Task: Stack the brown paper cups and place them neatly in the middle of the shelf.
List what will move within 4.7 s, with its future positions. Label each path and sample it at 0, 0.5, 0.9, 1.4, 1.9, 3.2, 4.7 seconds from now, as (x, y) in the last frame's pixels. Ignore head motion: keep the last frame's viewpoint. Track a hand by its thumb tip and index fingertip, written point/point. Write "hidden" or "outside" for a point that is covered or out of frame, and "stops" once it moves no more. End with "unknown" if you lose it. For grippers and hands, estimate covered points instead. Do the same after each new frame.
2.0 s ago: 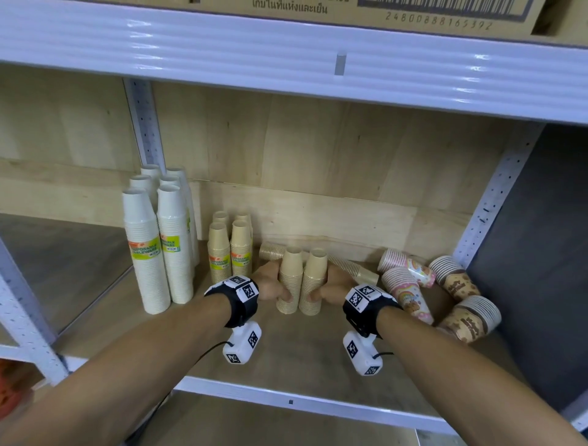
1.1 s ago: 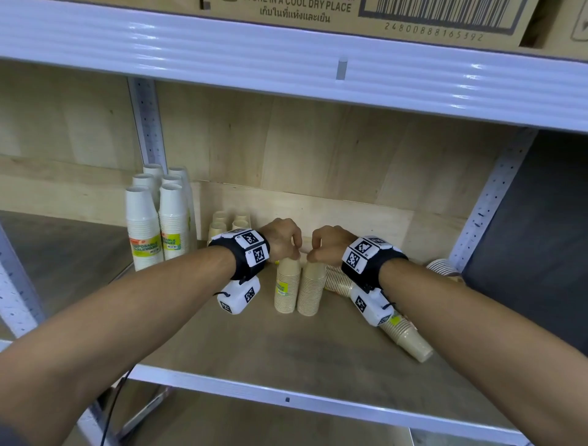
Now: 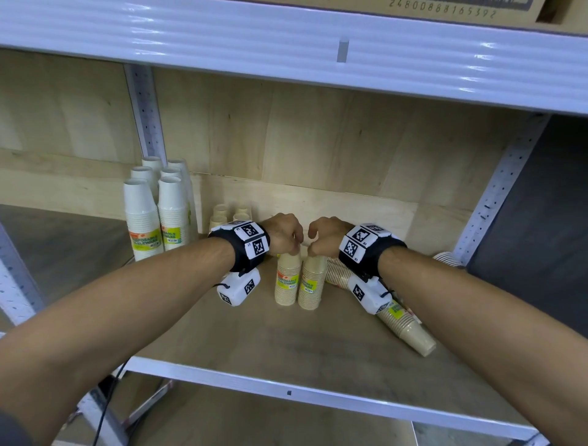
brown paper cup stack: (288, 278) (287, 277) (260, 266) (217, 258) (212, 261) (215, 237) (215, 237)
brown paper cup stack: (312, 280) (311, 279) (286, 267) (244, 259) (237, 260) (240, 234) (240, 234)
brown paper cup stack: (338, 274) (338, 274) (338, 274) (338, 274) (338, 274) (338, 274) (337, 261)
brown paper cup stack: (407, 327) (407, 327) (407, 327) (407, 327) (407, 327) (407, 327) (378, 286)
left hand: (297, 250)/(302, 242) (295, 251)/(304, 245) (265, 241)/(271, 237) (219, 235)/(225, 231) (216, 234)/(222, 231) (352, 265)/(360, 253) (351, 273)/(352, 253)
right hand: (314, 250)/(317, 240) (310, 251)/(311, 247) (286, 238)/(288, 232) (243, 238)/(247, 230) (235, 235)/(239, 232) (383, 284)/(392, 273) (390, 293)/(401, 284)

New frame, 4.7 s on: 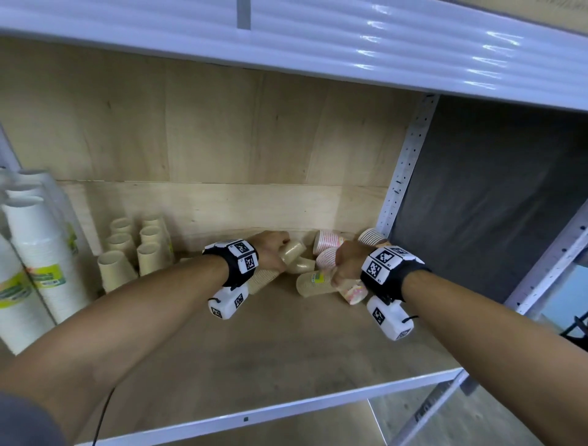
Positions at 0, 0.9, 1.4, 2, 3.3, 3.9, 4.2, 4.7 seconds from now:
brown paper cup stack: (275, 266) (275, 272) (277, 277) (276, 277) (132, 325) (99, 334) (98, 333) (110, 304)
brown paper cup stack: (320, 282) (299, 277) (300, 276) (300, 275) (175, 309) (145, 314) (147, 312) (147, 286)
left hand: (289, 270)/(288, 248) (285, 255)/(282, 239) (288, 242)/(287, 236) (284, 242)/(288, 234) (141, 273)/(150, 265) (103, 293)/(118, 286) (93, 285)/(111, 277) (151, 238)/(162, 224)
right hand: (330, 282)/(338, 270) (292, 246)/(309, 241) (299, 246)/(304, 241) (296, 247)/(303, 242) (164, 278)/(168, 265) (132, 288)/(137, 276) (133, 282)/(142, 269) (178, 245)/(187, 235)

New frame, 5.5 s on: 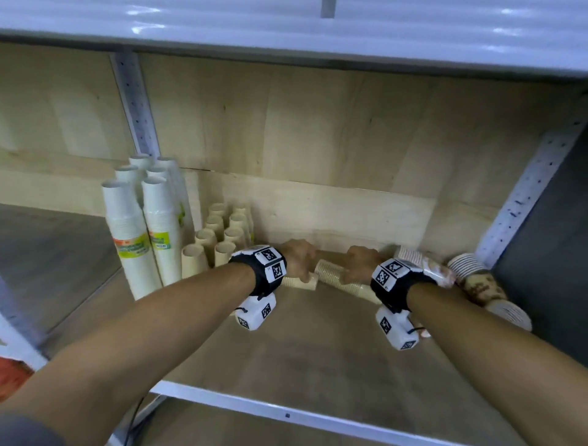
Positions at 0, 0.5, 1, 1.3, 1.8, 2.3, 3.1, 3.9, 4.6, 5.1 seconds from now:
brown paper cup stack: (296, 280) (293, 276) (295, 277) (309, 264) (313, 265) (312, 272) (314, 273) (315, 273) (302, 281) (235, 308)
brown paper cup stack: (344, 280) (343, 277) (346, 279) (345, 274) (337, 279) (335, 281) (337, 280) (339, 278) (329, 283) (272, 302)
left hand: (308, 278)/(313, 258) (305, 290)/(310, 277) (303, 286)/(315, 275) (314, 270)/(321, 253) (324, 243)/(329, 224) (327, 242)/(332, 225) (333, 239)/(329, 226) (333, 240)/(331, 231) (314, 248)/(320, 240) (246, 265)/(246, 257)
right hand: (338, 280)/(350, 253) (351, 292)/(353, 275) (349, 293)/(355, 276) (353, 277)/(359, 261) (337, 257)/(339, 240) (331, 251)/(347, 244) (341, 248)/(347, 236) (342, 249)/(347, 247) (325, 250)/(331, 249) (270, 268)/(273, 260)

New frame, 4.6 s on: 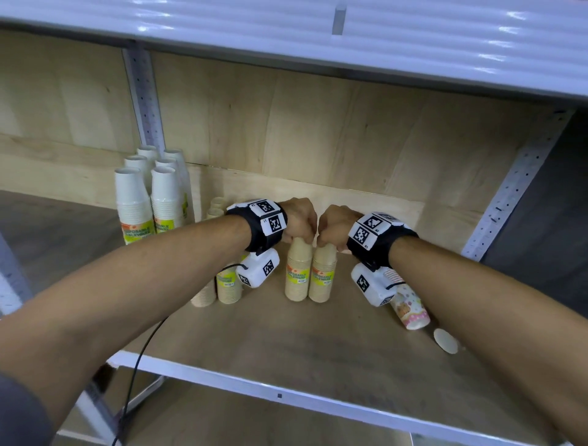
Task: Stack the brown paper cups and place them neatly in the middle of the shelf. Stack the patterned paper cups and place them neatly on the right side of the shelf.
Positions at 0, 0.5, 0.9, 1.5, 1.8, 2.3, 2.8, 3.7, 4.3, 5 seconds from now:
brown paper cup stack: (298, 269) (237, 288) (189, 289) (185, 294) (193, 305) stops
brown paper cup stack: (322, 272) (271, 284) (225, 287) (218, 291) (221, 296) stops
pink patterned cup stack: (406, 302) (406, 302) (406, 302) (406, 302) (406, 302) (406, 302) (406, 302) (413, 296) (417, 303) (416, 278)
brown patterned cup stack: (447, 340) (447, 340) (447, 340) (447, 340) (447, 340) (447, 340) (447, 340) (463, 319) (465, 321) (469, 303)
left hand: (310, 240)/(316, 234) (246, 252)/(247, 245) (195, 258)/(200, 249) (192, 265)/(199, 255) (191, 248)/(195, 242) (262, 213)/(267, 203) (342, 221)/(347, 208) (408, 309)/(429, 287) (399, 315)/(429, 305) (420, 287)/(429, 267)
right hand: (320, 243)/(325, 242) (269, 256)/(271, 250) (216, 266)/(222, 257) (204, 266)/(213, 255) (212, 251)/(220, 236) (289, 222)/(298, 215) (379, 230)/(391, 226) (457, 332)/(465, 297) (448, 353)/(438, 323) (451, 299)/(449, 281)

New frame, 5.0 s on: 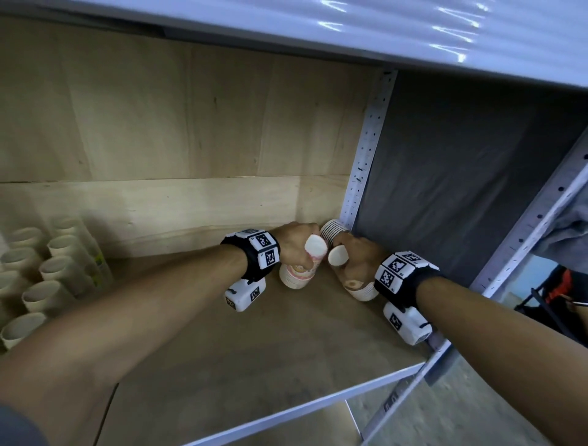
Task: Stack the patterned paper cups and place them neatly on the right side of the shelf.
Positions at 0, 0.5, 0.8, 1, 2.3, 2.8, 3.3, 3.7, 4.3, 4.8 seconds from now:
pink patterned cup stack: (302, 264) (305, 274) (305, 274) (303, 276) (169, 309) (136, 320) (121, 290) stops
brown patterned cup stack: (352, 273) (339, 277) (339, 276) (338, 277) (216, 298) (185, 306) (178, 281) stops
pink patterned cup stack: (300, 241) (300, 241) (300, 241) (300, 241) (300, 241) (300, 241) (300, 241) (300, 241) (373, 335) (380, 340)
brown patterned cup stack: (335, 232) (335, 232) (335, 232) (335, 232) (335, 232) (335, 232) (335, 232) (335, 232) (313, 330) (316, 340)
left hand: (310, 265)/(315, 242) (310, 265)/(314, 243) (317, 261)/(322, 241) (315, 261)/(319, 245) (177, 276)/(176, 260) (144, 285)/(155, 271) (168, 256)/(174, 242) (259, 240)/(264, 221) (332, 331)/(343, 297) (331, 339)/(345, 306)
right hand: (339, 267)/(334, 249) (335, 264)/(336, 247) (334, 260)/(335, 249) (331, 263)/(332, 251) (206, 274)/(205, 253) (175, 285)/(175, 263) (202, 267)/(199, 236) (290, 250)/(292, 232) (365, 300)/(386, 284) (361, 318)/(388, 309)

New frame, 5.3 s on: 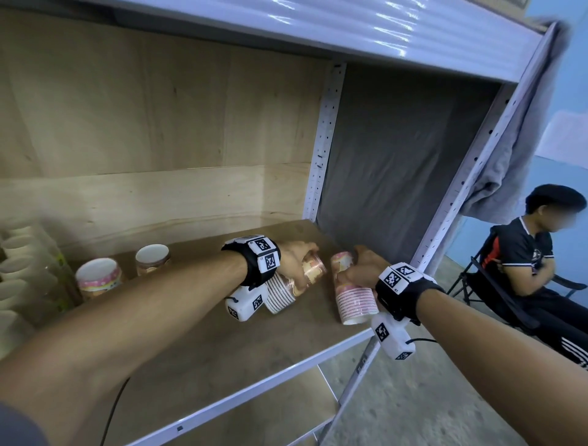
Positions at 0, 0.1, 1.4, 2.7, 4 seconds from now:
pink patterned cup stack: (352, 290) (349, 282) (331, 274) (281, 207) (273, 203)
brown patterned cup stack: (294, 280) (294, 274) (295, 269) (242, 218) (244, 213)
left hand: (304, 290)/(316, 249) (303, 280)/(315, 241) (309, 249)/(306, 235) (245, 202)/(239, 196) (242, 196)/(231, 190)
right hand: (335, 277)/(349, 257) (334, 276)/(347, 248) (321, 249)/(332, 249) (269, 201)/(265, 194) (253, 187)/(251, 184)

